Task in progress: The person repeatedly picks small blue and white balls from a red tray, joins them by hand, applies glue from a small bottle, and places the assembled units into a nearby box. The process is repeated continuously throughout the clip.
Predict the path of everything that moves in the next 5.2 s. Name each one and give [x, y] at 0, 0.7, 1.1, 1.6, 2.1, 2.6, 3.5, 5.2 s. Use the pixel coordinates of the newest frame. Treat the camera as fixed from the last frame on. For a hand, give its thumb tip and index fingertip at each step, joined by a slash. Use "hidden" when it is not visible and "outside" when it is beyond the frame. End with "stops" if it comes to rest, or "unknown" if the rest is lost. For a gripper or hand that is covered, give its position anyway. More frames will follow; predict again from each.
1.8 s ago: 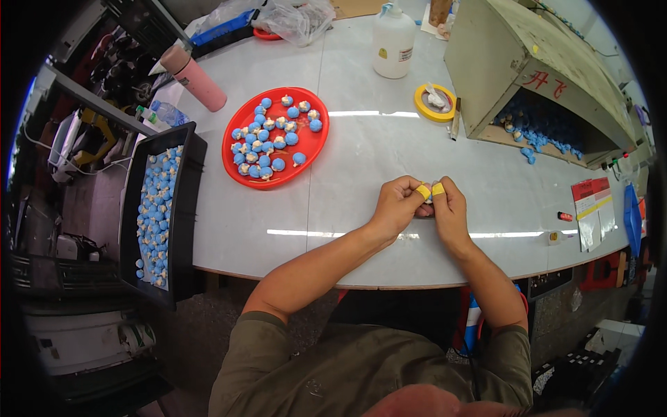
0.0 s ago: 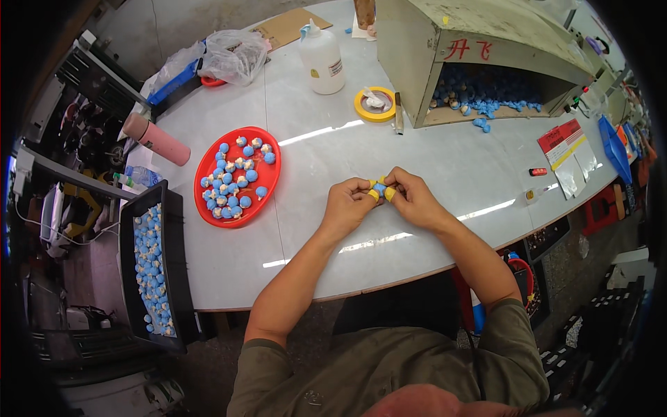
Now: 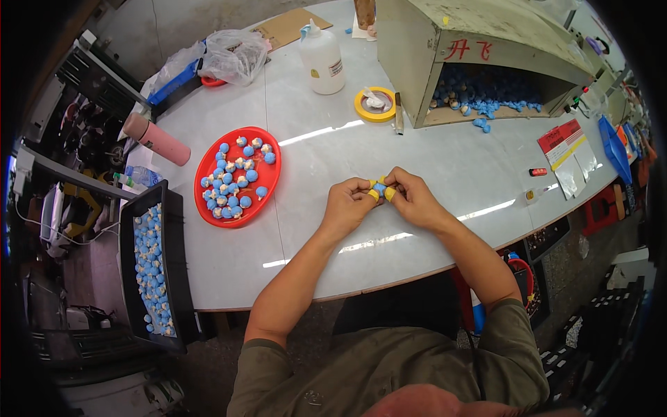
blue and white ball: [379, 190] [378, 186] [379, 190] [377, 188] [378, 188] [278, 164] [267, 182] [267, 182]
blue and white ball: hidden hidden hidden hidden hidden hidden [440, 131] [392, 210]
small translucent glue bottle: [529, 195] [529, 195] [529, 195] [529, 195] [529, 195] [529, 195] [529, 195] [427, 216]
left hand: [376, 195]/[378, 188] [372, 190]/[374, 182] [375, 192]/[375, 186] [367, 183]/[373, 178] [372, 189]/[375, 180] [273, 163]/[286, 154] [366, 176]/[372, 173] [391, 213]/[395, 204]
right hand: [391, 193]/[386, 187] [390, 189]/[382, 181] [389, 192]/[383, 187] [383, 190]/[378, 185] [384, 189]/[380, 184] [404, 164]/[400, 156] [435, 140]/[442, 121] [416, 219]/[421, 204]

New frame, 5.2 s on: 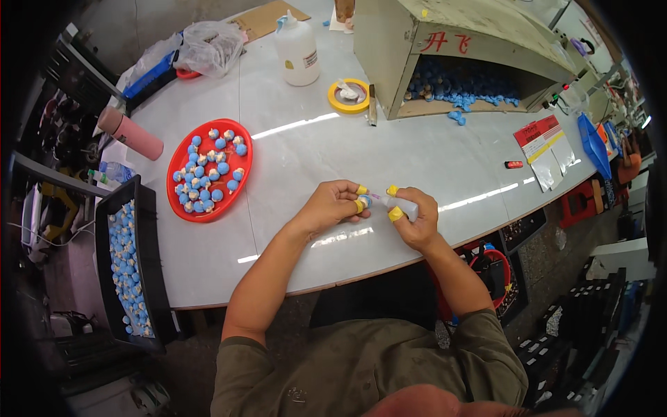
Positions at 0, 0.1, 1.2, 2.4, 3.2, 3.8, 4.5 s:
blue and white ball: [364, 201] [363, 202] [363, 201] [361, 200] [355, 191] stops
small translucent glue bottle: [399, 206] [399, 208] [390, 217] [387, 219] [438, 187] [517, 189] [506, 183]
left hand: [363, 204]/[367, 195] [362, 206]/[367, 196] [363, 200]/[366, 196] [361, 199]/[364, 194] [353, 191]/[357, 183] [353, 196]/[356, 183] [357, 192]/[357, 181]
right hand: [388, 210]/[393, 195] [387, 211]/[393, 199] [380, 218]/[385, 206] [379, 219]/[384, 207] [432, 189]/[438, 177] [512, 182]/[527, 181] [453, 133]/[455, 127]

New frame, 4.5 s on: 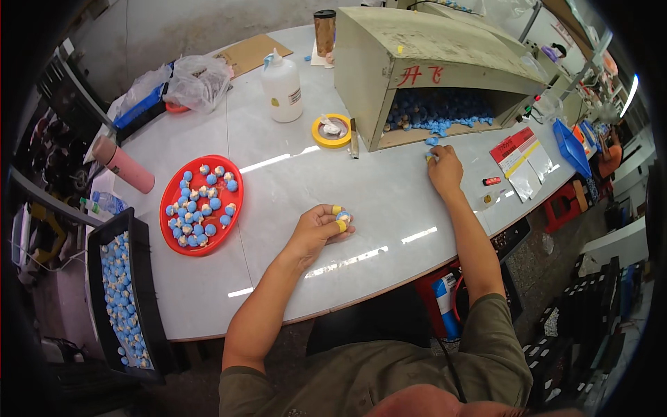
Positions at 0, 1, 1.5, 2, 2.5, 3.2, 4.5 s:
blue plastic half shell: [429, 156] [344, 203] [347, 203] [352, 205] [352, 206] [351, 205] hidden
left hand: [346, 222]/[344, 211] [340, 208]/[338, 203] [337, 207]/[339, 200] [343, 209]/[343, 201] [346, 210]/[345, 203] [343, 207]/[346, 203] [336, 203]/[341, 204]
right hand: [433, 159]/[434, 153] [357, 208]/[348, 200] [355, 205]/[352, 194] [358, 207]/[354, 197] [359, 209]/[351, 192] [354, 205]/[353, 202] [344, 201]/[350, 209]

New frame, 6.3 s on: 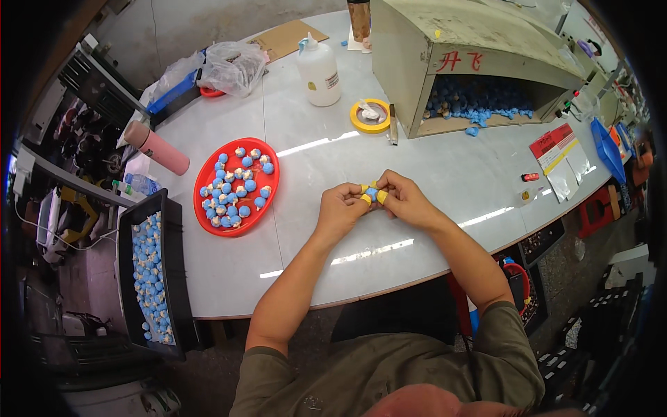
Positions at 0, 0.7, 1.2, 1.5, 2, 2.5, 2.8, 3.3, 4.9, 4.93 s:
blue and white ball: [371, 194] [372, 194] [361, 181] [265, 176] [266, 178] stops
blue and white ball: hidden hidden hidden hidden [424, 120] [403, 169] [378, 195] [374, 198] [386, 220] [386, 220]
small translucent glue bottle: [524, 196] [524, 196] [524, 196] [524, 196] [524, 196] [524, 196] [524, 196] [531, 201] [412, 234] [412, 234]
blue plastic half shell: [372, 193] [373, 194] [363, 181] hidden hidden hidden hidden hidden hidden hidden
left hand: [368, 197]/[370, 191] [360, 192]/[370, 190] [354, 181]/[361, 180] [263, 175]/[273, 159] [317, 176]/[331, 169] [376, 191]/[364, 170] [380, 201]/[376, 181] [375, 199]/[376, 191] [387, 223]/[389, 217] [386, 223]/[389, 216]
right hand: [380, 196]/[377, 193] [377, 192]/[373, 189] [384, 186]/[379, 178] [396, 167]/[393, 158] [427, 127]/[424, 115] [408, 170]/[405, 172] [389, 197]/[382, 199] [525, 199]/[543, 200] [403, 233]/[408, 224] [403, 234]/[408, 225]

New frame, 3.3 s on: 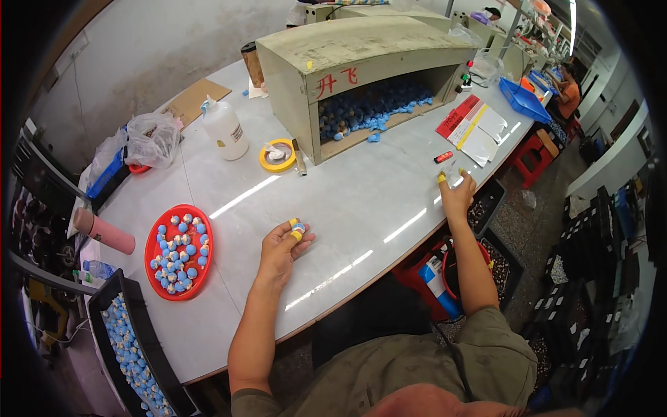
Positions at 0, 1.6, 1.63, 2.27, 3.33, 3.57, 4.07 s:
blue and white ball: [299, 228] [315, 244] [315, 244] [312, 242] [313, 242] [312, 243] [307, 236]
small translucent glue bottle: [452, 178] [335, 247] [335, 247] [333, 254] [340, 246] [335, 248] [367, 212]
left hand: [299, 229]/[300, 222] [316, 247]/[318, 241] [316, 246]/[318, 240] [315, 242]/[315, 238] [315, 243]/[316, 239] [314, 242]/[315, 237] [307, 239]/[308, 231]
right hand: [446, 179]/[464, 172] [332, 251]/[333, 241] [332, 251]/[333, 242] [330, 256]/[330, 246] [333, 251]/[334, 240] [330, 251]/[332, 241] [365, 220]/[368, 204]

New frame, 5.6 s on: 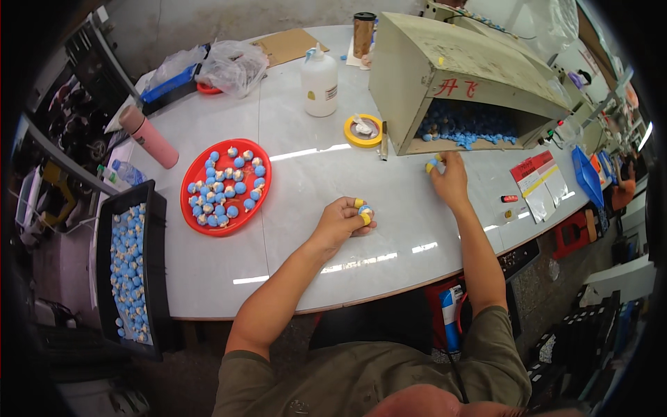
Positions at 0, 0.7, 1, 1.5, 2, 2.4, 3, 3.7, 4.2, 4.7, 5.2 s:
blue plastic half shell: [434, 162] [373, 201] [373, 205] [372, 207] [372, 208] [374, 206] hidden hidden [365, 203] [366, 200] [364, 209]
small blue plastic piece: [441, 169] [391, 153] stops
left hand: [369, 215]/[364, 206] [359, 204]/[362, 197] [362, 207]/[366, 201] [365, 209]/[365, 202] [366, 210]/[366, 203] [364, 204]/[367, 207] [366, 203]/[368, 207] [367, 204]/[369, 209] [361, 199]/[361, 201] [360, 200]/[359, 197] [360, 210]/[361, 206]
right hand: [432, 168]/[438, 158] [375, 209]/[375, 195] [376, 213]/[376, 198] [377, 213]/[376, 200] [376, 214]/[375, 202] [365, 212]/[375, 207] [372, 200]/[378, 212] [373, 201]/[379, 212] [375, 196]/[374, 203] [373, 200]/[369, 195] [372, 212]/[370, 208]

